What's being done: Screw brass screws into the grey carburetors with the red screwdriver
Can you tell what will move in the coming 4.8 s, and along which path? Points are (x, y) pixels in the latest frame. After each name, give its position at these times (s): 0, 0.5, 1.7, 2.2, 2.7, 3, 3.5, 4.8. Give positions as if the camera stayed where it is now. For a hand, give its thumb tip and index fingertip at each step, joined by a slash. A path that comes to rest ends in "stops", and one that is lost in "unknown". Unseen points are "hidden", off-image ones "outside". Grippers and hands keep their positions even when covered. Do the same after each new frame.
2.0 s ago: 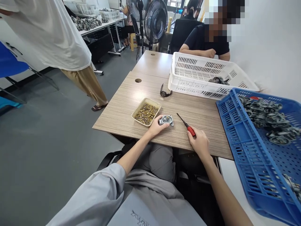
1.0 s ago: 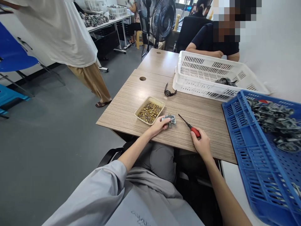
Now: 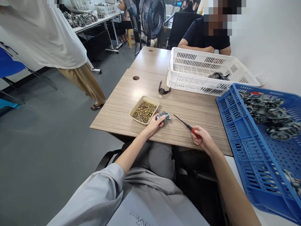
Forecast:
red-handled screwdriver: (188, 126) (183, 130) (182, 131) stops
right hand: (192, 130)/(192, 130) (186, 133)/(183, 134) (183, 134)/(181, 134) (183, 135)/(180, 133) (182, 135)/(180, 133) (183, 135)/(180, 135) (183, 134)/(185, 136) (184, 133)/(185, 139)

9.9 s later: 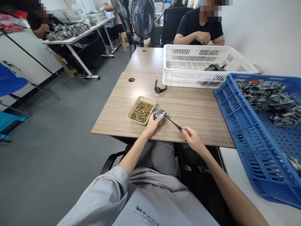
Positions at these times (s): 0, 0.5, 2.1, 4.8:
red-handled screwdriver: (179, 127) (181, 127) (184, 115) (184, 115)
grey carburetor: (160, 114) (160, 114) (221, 128) hidden
left hand: (164, 113)/(161, 115) (165, 114)/(160, 115) (171, 123)/(171, 120) (170, 121)/(170, 124)
right hand: (182, 130)/(182, 134) (184, 129)/(183, 133) (208, 126)/(214, 120) (244, 86)/(260, 81)

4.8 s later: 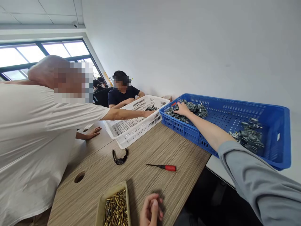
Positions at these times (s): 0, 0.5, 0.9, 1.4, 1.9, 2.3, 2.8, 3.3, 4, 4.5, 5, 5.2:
grey carburetor: (176, 109) (175, 107) (154, 163) (153, 189) (154, 191) (154, 191) (160, 192) (164, 200) (156, 186) (152, 181) (152, 186) (153, 188)
left hand: (156, 200)/(159, 196) (157, 201)/(159, 197) (147, 202)/(147, 195) (156, 201)/(147, 190) (154, 200)/(147, 191) (147, 201)/(145, 191) (147, 205)/(145, 192) (175, 203)/(151, 186) (163, 199)/(151, 184) (158, 187)/(148, 176) (159, 191)/(147, 179) (159, 191)/(150, 179)
right hand: (173, 112)/(177, 105) (169, 111)/(173, 103) (153, 175)/(149, 158) (157, 194)/(143, 180) (164, 198)/(153, 177) (167, 190)/(159, 179) (170, 189)/(158, 180) (171, 190)/(162, 190) (169, 188)/(162, 186) (171, 183)/(167, 183) (172, 175)/(170, 166) (173, 172)/(171, 167)

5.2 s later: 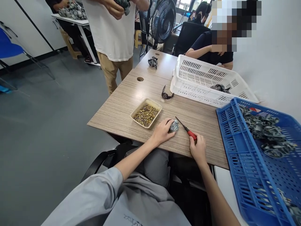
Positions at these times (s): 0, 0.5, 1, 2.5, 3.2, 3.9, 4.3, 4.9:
red-handled screwdriver: (187, 130) (188, 129) (202, 135) (196, 137) (194, 135) stops
left hand: (174, 131)/(177, 121) (170, 121)/(169, 121) stops
right hand: (191, 136)/(191, 134) (190, 134)/(189, 134) (210, 136)/(203, 136) (204, 144)/(198, 137) (204, 143)/(196, 136) (199, 144)/(195, 138) stops

